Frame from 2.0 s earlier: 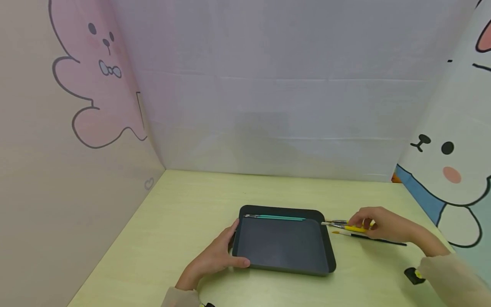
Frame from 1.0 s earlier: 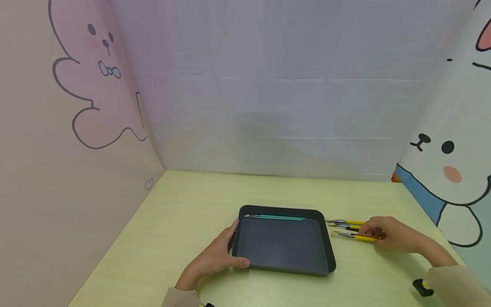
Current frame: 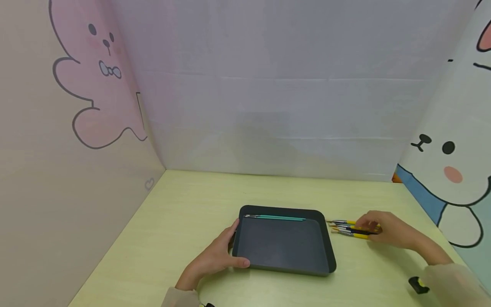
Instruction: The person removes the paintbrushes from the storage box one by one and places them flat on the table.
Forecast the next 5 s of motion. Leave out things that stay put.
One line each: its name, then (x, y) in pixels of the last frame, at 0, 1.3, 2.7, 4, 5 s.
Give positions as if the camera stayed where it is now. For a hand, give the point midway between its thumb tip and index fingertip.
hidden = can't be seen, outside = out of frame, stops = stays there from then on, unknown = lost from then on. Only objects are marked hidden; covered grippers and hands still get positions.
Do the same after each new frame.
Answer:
thin teal paintbrush: (276, 218) (276, 218) (274, 219) (275, 226) (276, 233)
right hand: (359, 234) (288, 219) (270, 226) (268, 231) (272, 232)

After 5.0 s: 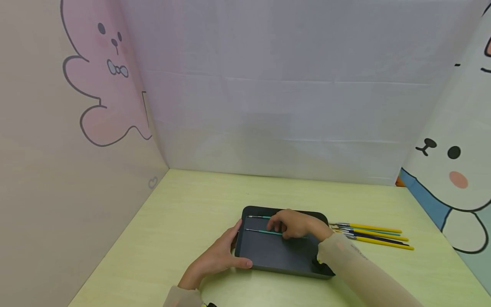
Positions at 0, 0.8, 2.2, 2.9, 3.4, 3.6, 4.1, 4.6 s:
thin teal paintbrush: (278, 234) (281, 230) (337, 222) (371, 232) (374, 241) stops
right hand: (275, 233) (276, 229) (336, 222) (370, 234) (373, 242) stops

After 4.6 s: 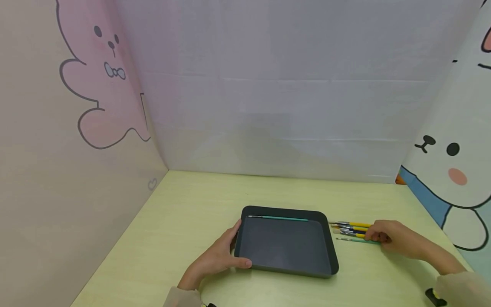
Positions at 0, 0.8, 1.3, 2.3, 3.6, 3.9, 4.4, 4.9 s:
teal paintbrush: (278, 217) (278, 217) (278, 217) (278, 217) (273, 219) (273, 221) (276, 227) (277, 229)
right hand: (372, 242) (337, 221) (307, 213) (278, 219) (271, 228) (272, 229) (273, 232) (276, 233)

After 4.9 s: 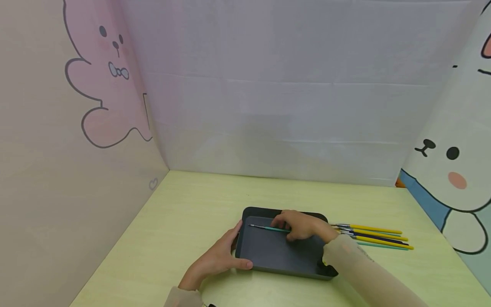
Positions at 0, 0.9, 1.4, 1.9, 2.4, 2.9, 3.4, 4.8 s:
teal paintbrush: (280, 229) (280, 233) (283, 227) (295, 223) (315, 220) (339, 225) (363, 234) (368, 242)
right hand: (277, 234) (279, 233) (284, 227) (301, 223) (321, 220) (342, 227) (364, 237) (372, 245)

